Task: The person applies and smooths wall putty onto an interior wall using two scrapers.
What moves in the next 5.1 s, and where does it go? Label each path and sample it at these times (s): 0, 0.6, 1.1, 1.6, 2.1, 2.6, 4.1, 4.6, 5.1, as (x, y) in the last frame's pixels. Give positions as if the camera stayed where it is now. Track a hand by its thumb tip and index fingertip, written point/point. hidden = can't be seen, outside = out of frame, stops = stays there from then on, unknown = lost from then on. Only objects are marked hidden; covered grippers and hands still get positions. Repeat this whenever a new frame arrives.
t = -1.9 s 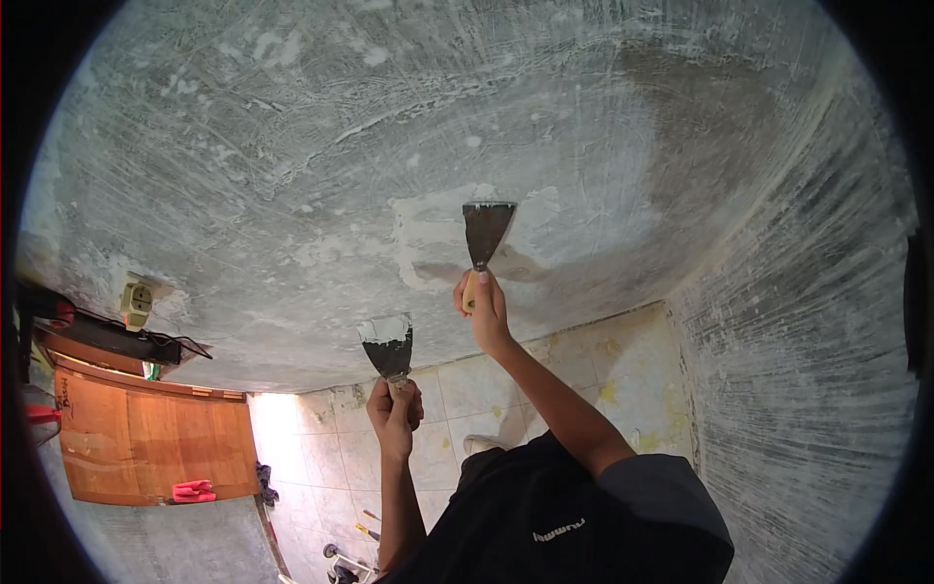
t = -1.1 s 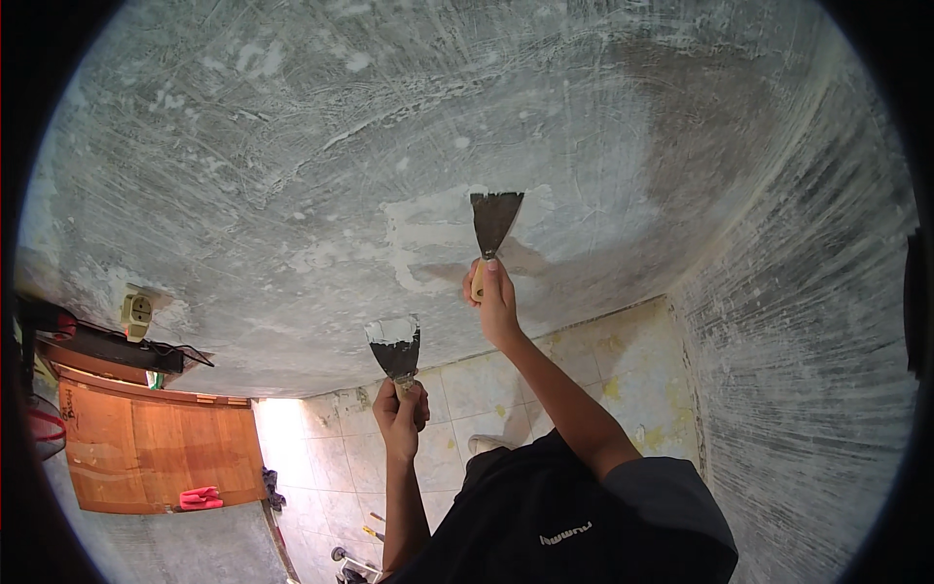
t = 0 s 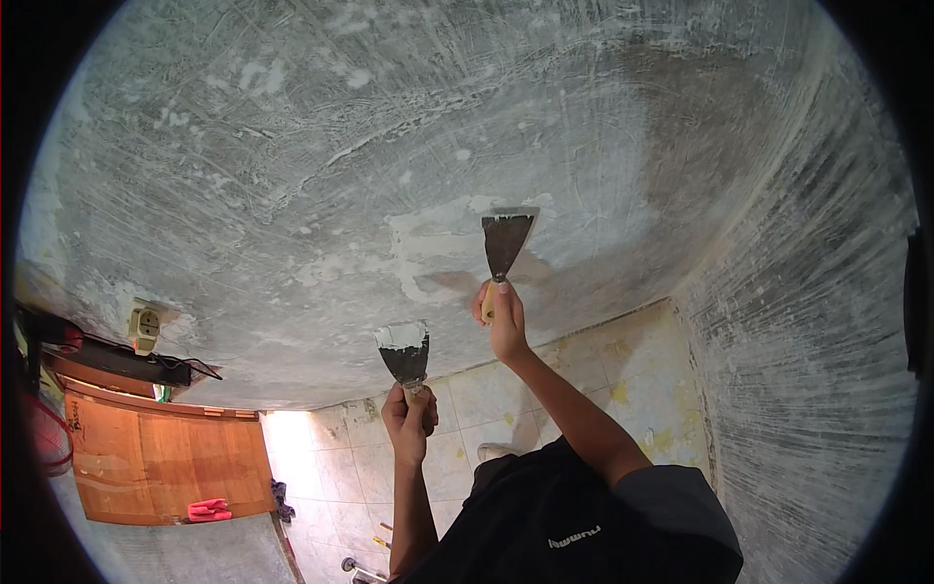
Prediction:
brown-bladed scraper with light wooden handle: (501, 263) (485, 336) (518, 304) (514, 251) (510, 258) (493, 262) (494, 356) (541, 292) (515, 248)
dark gray scraper with putty-coated blade: (409, 374) (432, 354) (418, 353) (421, 367) (415, 369) (416, 368) (449, 369) (431, 368) (424, 378)
left hand: (422, 393)/(425, 382) (443, 373)/(444, 368) (430, 371)/(434, 358) (434, 384)/(437, 370) (428, 384)/(431, 375) (430, 384)/(432, 375) (459, 386)/(461, 390) (442, 388)/(447, 376) (436, 394)/(439, 395)
right hand: (502, 285)/(484, 303) (502, 353)/(495, 377) (526, 325)/(524, 352) (517, 270)/(498, 289) (514, 274)/(493, 291) (496, 278)/(479, 295) (513, 372)/(522, 393) (550, 315)/(547, 341) (517, 268)/(497, 284)

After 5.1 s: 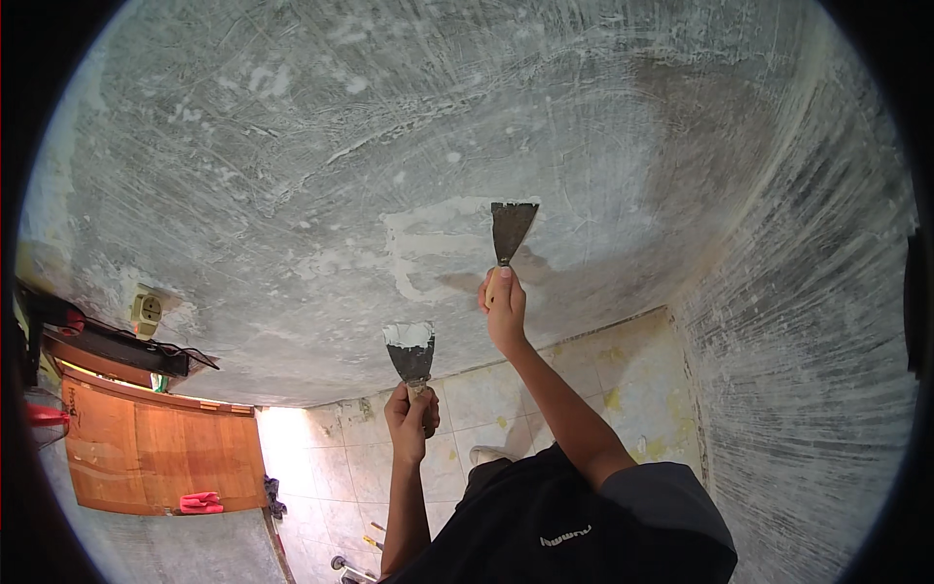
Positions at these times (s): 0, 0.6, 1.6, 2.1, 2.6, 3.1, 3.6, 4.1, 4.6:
brown-bladed scraper with light wooden handle: (506, 250) (494, 259) (451, 358) (516, 281) (509, 268) (501, 261) (504, 264) (503, 270) (502, 305)
left hand: (425, 390)/(428, 391) (422, 388)/(426, 380) (428, 386)/(432, 382) (426, 383)/(430, 376) (424, 387)/(427, 385) (422, 389)/(426, 378) (419, 389)/(423, 379) (423, 384)/(427, 373) (431, 378)/(435, 370)
right hand: (508, 270)/(488, 285) (498, 277)/(478, 294) (471, 372)/(481, 388) (520, 302)/(516, 330) (510, 283)/(497, 303) (503, 278)/(481, 292) (504, 281)/(483, 298) (506, 287)/(485, 301) (513, 321)/(498, 339)

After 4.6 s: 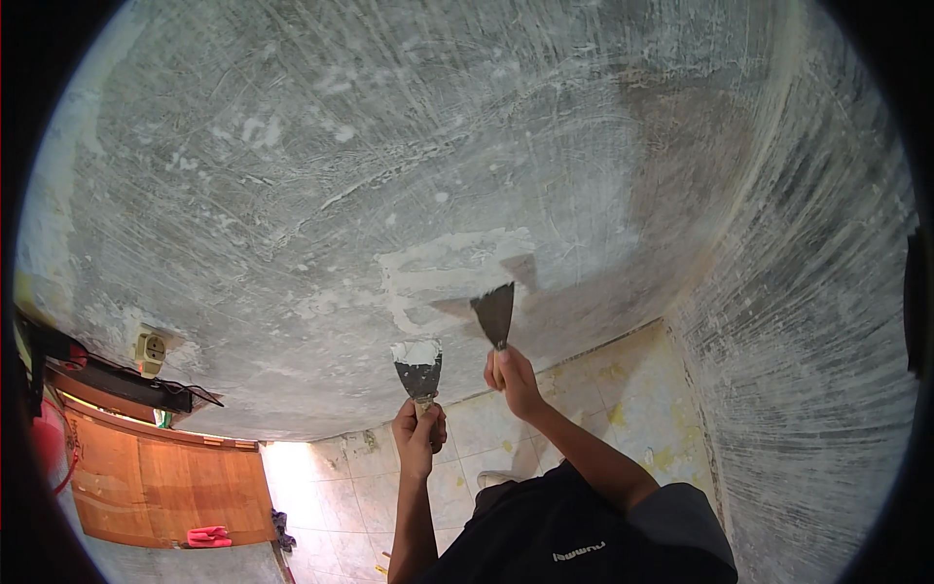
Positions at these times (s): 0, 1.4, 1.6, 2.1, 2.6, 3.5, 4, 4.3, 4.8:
brown-bladed scraper with light wooden handle: (498, 333) (489, 290) (491, 293) (495, 295) (502, 325) (526, 342) (505, 283) stops
right hand: (509, 348)/(496, 367) (491, 307)/(480, 326) (494, 309)/(479, 325) (501, 311)/(481, 327) (509, 343)/(498, 364) (532, 360)/(535, 386) (509, 299)/(493, 320) (510, 307)/(492, 325) (504, 301)/(487, 319)

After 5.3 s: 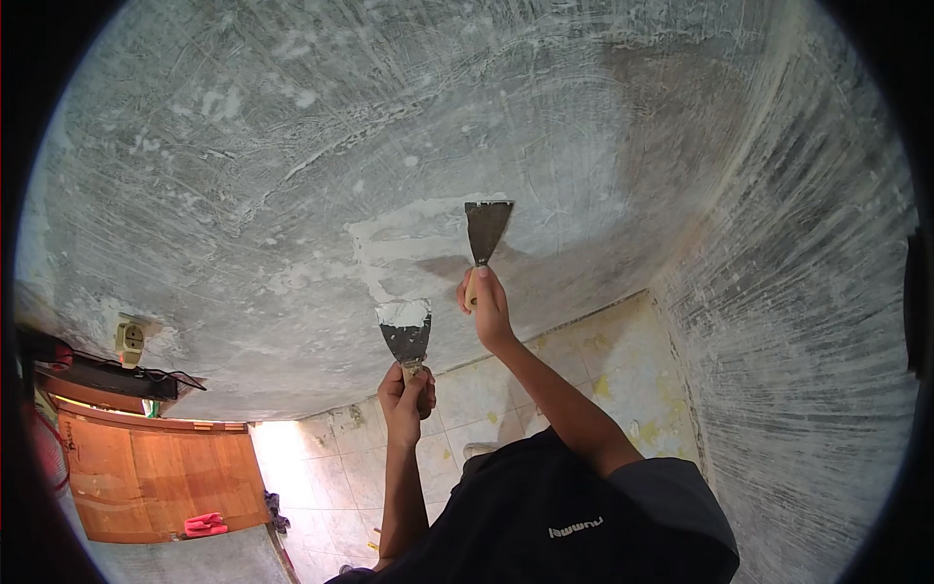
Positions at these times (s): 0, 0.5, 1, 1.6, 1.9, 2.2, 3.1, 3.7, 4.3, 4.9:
brown-bladed scraper with light wooden handle: (483, 251) (472, 301) (486, 347) (538, 233) (553, 233) (541, 222) (581, 236) (557, 334) (527, 341) (539, 218)
dark gray scraper with putty-coated blade: (409, 355) (405, 362) (411, 366) (398, 373) (400, 373) (404, 372) (420, 368) (448, 363) (429, 372) (408, 388)
right hand: (483, 270)/(468, 289) (475, 320)/(474, 337) (497, 359)/(520, 370) (550, 249)/(567, 260) (561, 250)/(578, 260) (553, 236)/(571, 244) (583, 249)/(590, 253) (561, 351)/(573, 346) (539, 348)/(552, 363) (548, 226)/(571, 243)

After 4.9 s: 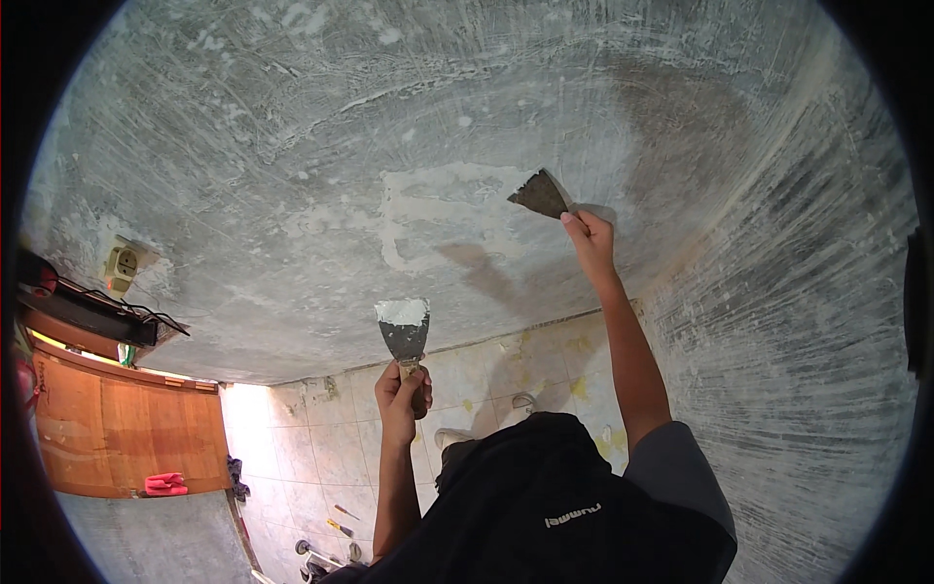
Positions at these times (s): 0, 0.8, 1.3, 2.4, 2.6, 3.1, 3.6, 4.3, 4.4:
brown-bladed scraper with light wooden handle: (556, 207) (569, 208) (581, 207) (560, 279) (554, 293) (558, 302) (544, 310) (544, 318) (544, 319)
dark gray scraper with putty-coated blade: (407, 353) (393, 347) (391, 350) (449, 328) (467, 333) (466, 337) (463, 341) stops
left hand: (417, 373)/(422, 359) (405, 366)/(409, 355) (403, 368)/(408, 356) (450, 349)/(454, 359) (468, 357)/(466, 367) (463, 357)/(463, 368) (458, 363)/(458, 376) stops
right hand: (564, 216)/(582, 236) (572, 215)/(588, 232) (581, 216)/(598, 235) (577, 283)/(575, 326) (566, 290)/(582, 336) (572, 295)/(599, 337) (558, 301)/(587, 341) (555, 308)/(588, 347) (554, 309)/(588, 348)

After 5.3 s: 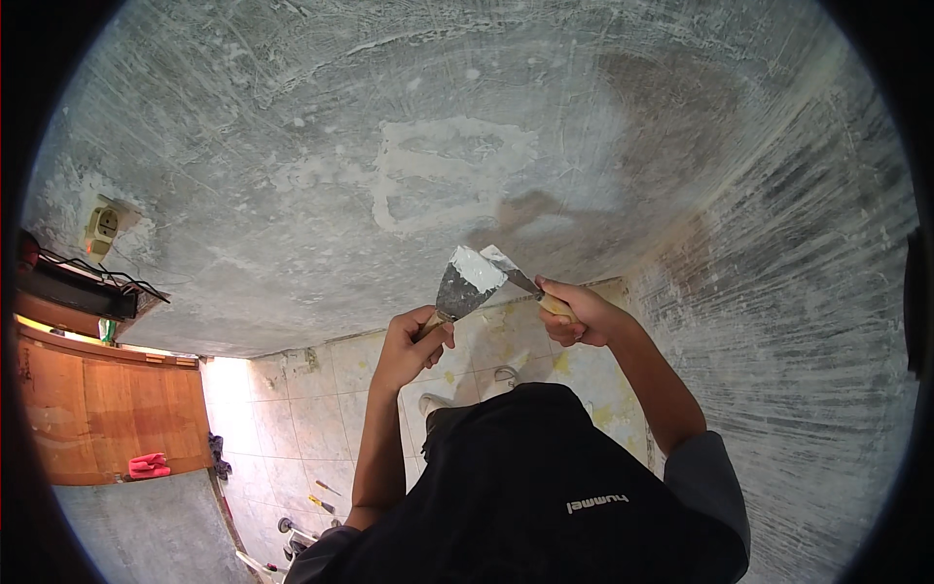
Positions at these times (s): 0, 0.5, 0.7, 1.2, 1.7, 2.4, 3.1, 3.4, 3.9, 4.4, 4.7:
brown-bladed scraper with light wooden handle: (530, 286) (526, 293) (526, 300) (536, 291) (534, 271) (548, 249) (559, 173) (563, 177) (558, 166) (565, 182) (571, 182)
dark gray scraper with putty-coated blade: (454, 304) (458, 303) (463, 302) (452, 294) (468, 292) (439, 289) (413, 310) (417, 308) (422, 302) (414, 305) (409, 310)
left hand: (449, 329)/(448, 335) (454, 325)/(451, 337) (459, 320)/(456, 337) (451, 317)/(451, 330) (472, 316)/(471, 327) (441, 305)/(447, 322) (416, 323)/(424, 337) (420, 320)/(428, 335) (425, 317)/(432, 331) (419, 320)/(427, 332) (414, 325)/(420, 338)
right hand: (541, 276)/(572, 320) (536, 284)/(566, 326) (534, 289)/(562, 330) (548, 295)/(558, 337) (541, 297)/(569, 315) (545, 272)/(558, 290) (558, 188)/(572, 192) (561, 190)/(577, 195) (559, 181)/(578, 185) (564, 192)/(580, 198) (567, 195)/(583, 203)

